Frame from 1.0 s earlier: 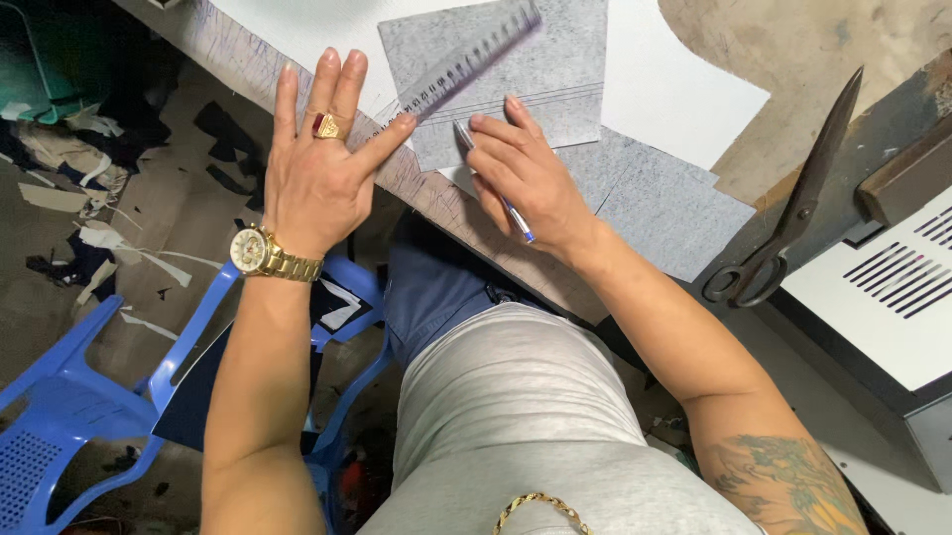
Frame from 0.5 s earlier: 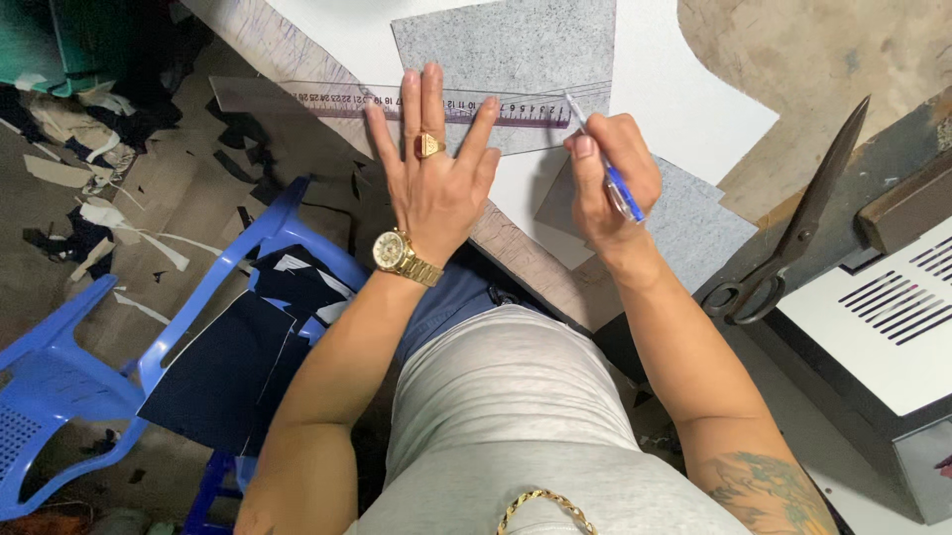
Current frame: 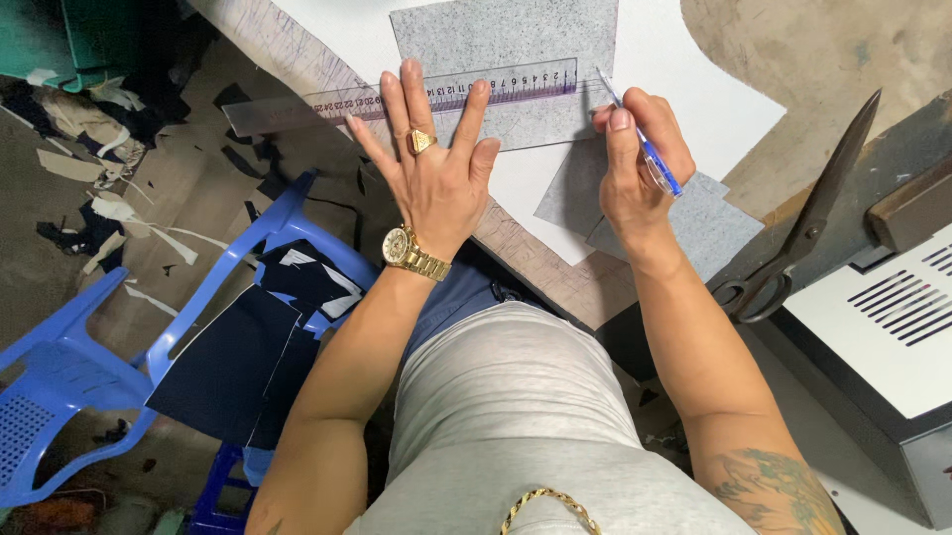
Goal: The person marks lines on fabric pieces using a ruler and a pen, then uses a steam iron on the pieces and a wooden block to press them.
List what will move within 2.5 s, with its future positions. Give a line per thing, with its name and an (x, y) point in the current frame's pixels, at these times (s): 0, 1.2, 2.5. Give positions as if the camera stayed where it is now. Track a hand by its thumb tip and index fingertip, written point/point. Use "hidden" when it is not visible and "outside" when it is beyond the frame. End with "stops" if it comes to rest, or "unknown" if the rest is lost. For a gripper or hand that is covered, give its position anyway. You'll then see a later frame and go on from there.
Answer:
clear plastic ruler: (402, 98) (404, 96) (567, 122)
blue ballpoint pen: (641, 137) (658, 124) (657, 166)
left hand: (496, 142)/(485, 82) (501, 142)/(492, 80) (571, 170)/(567, 74)
right hand: (621, 116)/(623, 95) (632, 99)/(617, 98) (637, 143)/(626, 133)

